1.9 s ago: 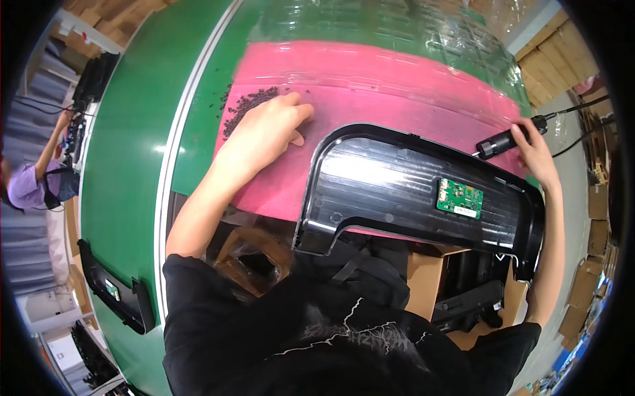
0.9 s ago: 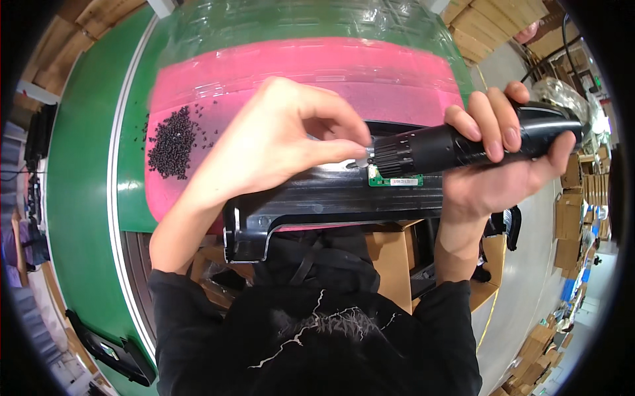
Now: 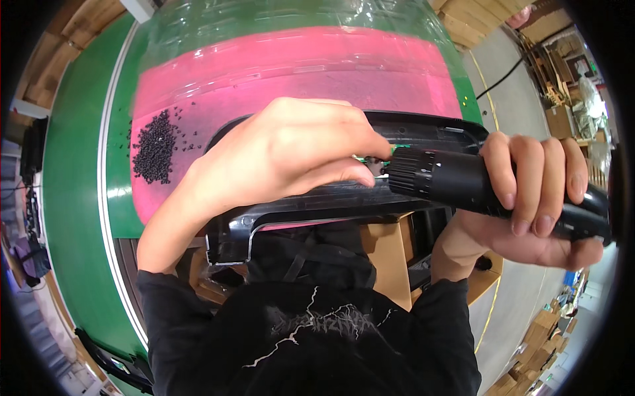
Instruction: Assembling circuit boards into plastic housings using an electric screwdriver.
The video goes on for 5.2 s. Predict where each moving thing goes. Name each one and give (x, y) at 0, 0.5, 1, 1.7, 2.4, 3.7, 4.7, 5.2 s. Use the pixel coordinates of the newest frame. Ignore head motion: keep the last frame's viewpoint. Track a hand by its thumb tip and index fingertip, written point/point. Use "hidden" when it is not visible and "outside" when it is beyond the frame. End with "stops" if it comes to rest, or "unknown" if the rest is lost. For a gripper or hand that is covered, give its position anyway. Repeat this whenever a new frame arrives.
black electric screwdriver: (491, 188) (500, 172) (501, 137) (502, 134) (486, 188) (486, 163) (465, 175) (485, 197)
few small black screws: (373, 162) hidden hidden hidden (369, 155) (366, 147) (368, 156) (369, 161)
left hand: (362, 174)/(373, 146) (353, 116)/(363, 112) (350, 175)/(354, 165) (344, 171)/(345, 165) (358, 163)/(365, 148) (358, 153)/(358, 140) (356, 147)/(347, 136) (363, 167)/(370, 148)
right hand: (583, 262)/(575, 195) (584, 233)/(546, 143) (541, 131)/(486, 103) (524, 116)/(465, 92) (555, 266)/(525, 158) (566, 242)/(513, 135) (460, 211)/(407, 143) (551, 293)/(529, 184)

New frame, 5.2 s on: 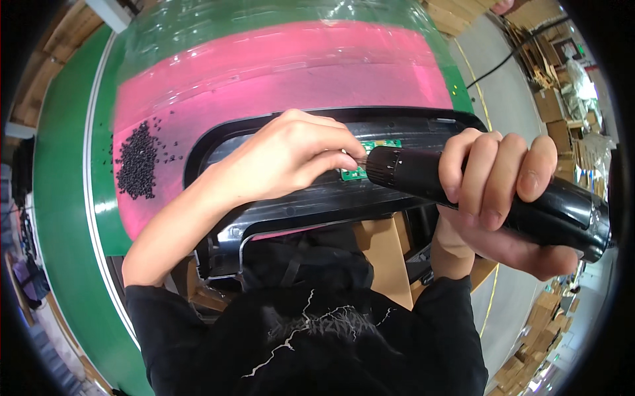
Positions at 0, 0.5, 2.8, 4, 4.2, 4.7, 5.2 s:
black electric screwdriver: (481, 188) (499, 154) (427, 69) stops
black plastic housing: (337, 176) (337, 176) (50, 211) (60, 242) stops
black plastic housing: hidden hidden (523, 183) (348, 155) (340, 164) (330, 175) (330, 175)
green circuit board: (365, 160) (365, 160) (49, 212) (55, 243) stops
green circuit board: hidden hidden hidden outside outside outside (315, 39)
left hand: (352, 168)/(358, 147) (316, 122)/(310, 86) (69, 192)/(56, 188) (277, 119)/(277, 89) (249, 141)/(255, 120) (239, 147)/(241, 133) (293, 109)/(313, 62)
right hand: (558, 297)/(534, 183) (551, 170)/(489, 125) (510, 200)/(505, 194) (397, 12)/outside outside outside (334, 79)/(317, 39)

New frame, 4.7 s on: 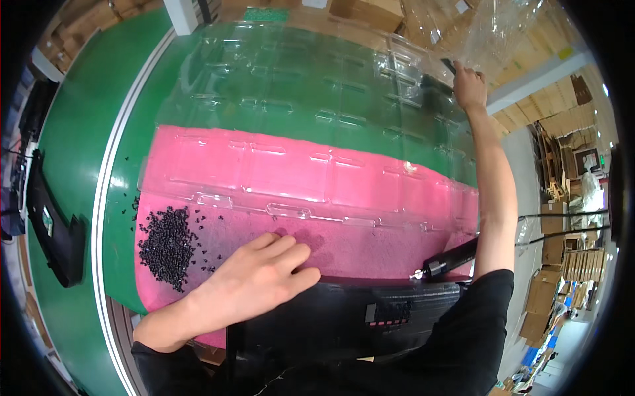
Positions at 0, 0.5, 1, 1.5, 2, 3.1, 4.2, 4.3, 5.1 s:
black electric screwdriver: (458, 255) (458, 255) (458, 255) (458, 255) (458, 255) (472, 211) (469, 338) (469, 340) (464, 348)
green circuit board: (449, 66) (409, 339) (415, 336) (376, 304) (371, 297) (382, 271) stops
few small black screws: hidden hidden hidden hidden hidden hidden (395, 326) (393, 322) (396, 296)
left hand: (285, 287)/(293, 281) (366, 346)/(397, 308) (370, 329)/(402, 289) (340, 320)/(356, 291) (339, 321)/(353, 293) (210, 251)/(220, 230) (378, 327)/(385, 321) (380, 323)/(387, 318) (383, 294)/(393, 287)
right hand: (459, 76)/(453, 56) (404, 336)/(413, 308) (423, 335)/(459, 315) (393, 320)/(407, 293) (392, 318)/(406, 292) (496, 199)/(490, 192) (521, 364)/(526, 336) (520, 367)/(525, 337) outside/(508, 354)

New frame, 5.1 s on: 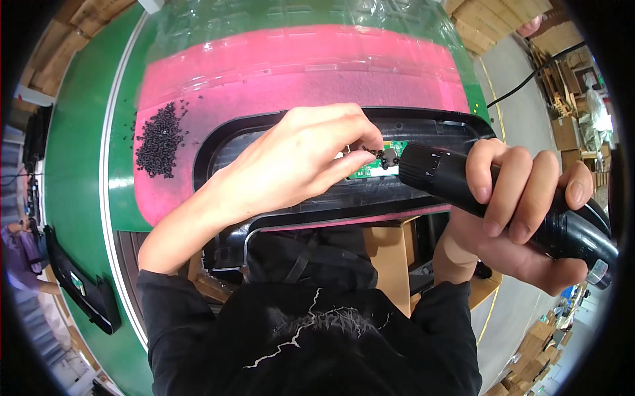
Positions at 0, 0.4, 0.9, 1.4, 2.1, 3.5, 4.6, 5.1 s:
black electric screwdriver: (501, 193) (493, 176) (480, 159) (496, 143) (482, 98) (486, 121) (477, 104) (459, 98)
few small black screws: (380, 155) (377, 148) (366, 141) hidden hidden hidden hidden hidden
left hand: (362, 157)/(371, 142) (364, 151)/(379, 133) (354, 144)/(377, 124) (337, 130)/(342, 124) (356, 152)/(360, 145) (369, 143)/(382, 129) (356, 143)/(361, 131) (342, 147)/(350, 135)
right hand: (566, 299)/(581, 195) (565, 280)/(570, 171) (558, 274)/(557, 144) (577, 197)/(538, 101) (497, 83)/(461, 68) (524, 124)/(488, 94) (506, 98)/(473, 68) (489, 111)/(450, 68)

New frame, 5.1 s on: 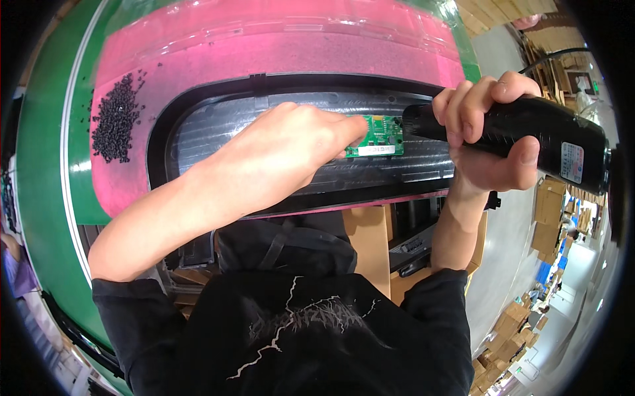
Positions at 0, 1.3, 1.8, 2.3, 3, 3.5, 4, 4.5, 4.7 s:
black electric screwdriver: (501, 127) (502, 188) (503, 171) (514, 130) (508, 112) (527, 201) (513, 208) (503, 163) (505, 166)
few small black screws: hidden (383, 163) hidden hidden hidden (404, 194) (375, 178) (342, 194) (354, 153)
left hand: (334, 151)/(345, 137) (368, 165)/(393, 135) (365, 124)/(375, 118) (352, 168)/(355, 150) (341, 155)/(346, 139) (367, 182)/(366, 156) (358, 192)/(363, 165) (330, 152)/(323, 131) (332, 156)/(334, 137)
right hand: (538, 168)/(499, 87) (579, 325)/(610, 229) (590, 273)/(603, 186) (572, 159)/(541, 103) (558, 134)/(507, 70) unknown

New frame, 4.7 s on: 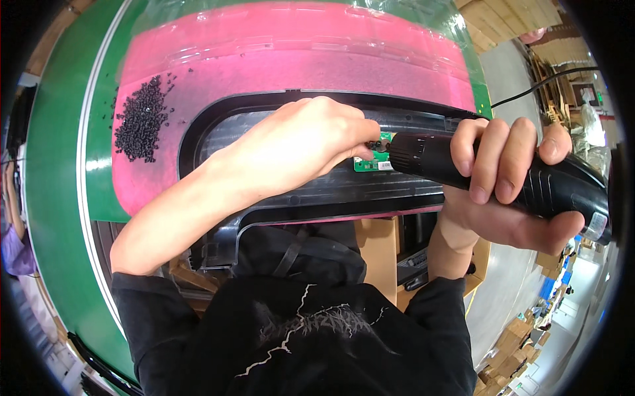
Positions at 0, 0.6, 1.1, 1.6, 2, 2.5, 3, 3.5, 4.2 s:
black electric screwdriver: (496, 168) (488, 137) (468, 105) (512, 180) (494, 190) (471, 176) (468, 93) (470, 103) (470, 103)
black plastic housing: (341, 166) (341, 166) (341, 166) (341, 166) (341, 166) (341, 166) (337, 156) (92, 90) (29, 177)
black plastic housing: hidden hidden hidden hidden hidden hidden hidden (439, 274) (425, 254)
green circuit board: (377, 154) (377, 154) (377, 154) (377, 154) (377, 154) (377, 154) (388, 160) (94, 15) (38, 191)
left hand: (362, 148)/(363, 134) (348, 134)/(331, 133) (328, 128)/(322, 115) (355, 158)/(358, 144) (368, 152)/(372, 141) (361, 118)/(371, 99) (276, 128)/(265, 114) (54, 229)/(38, 223) (25, 242)/(24, 226)
right hand: (574, 257)/(558, 152) (553, 175)/(490, 90) (471, 99)/(407, 57) (589, 276)/(576, 173) (552, 273)/(519, 174) (461, 260)/(418, 156) (537, 120)/(522, 114) (476, 252)/(479, 259) (420, 270)/(418, 272)

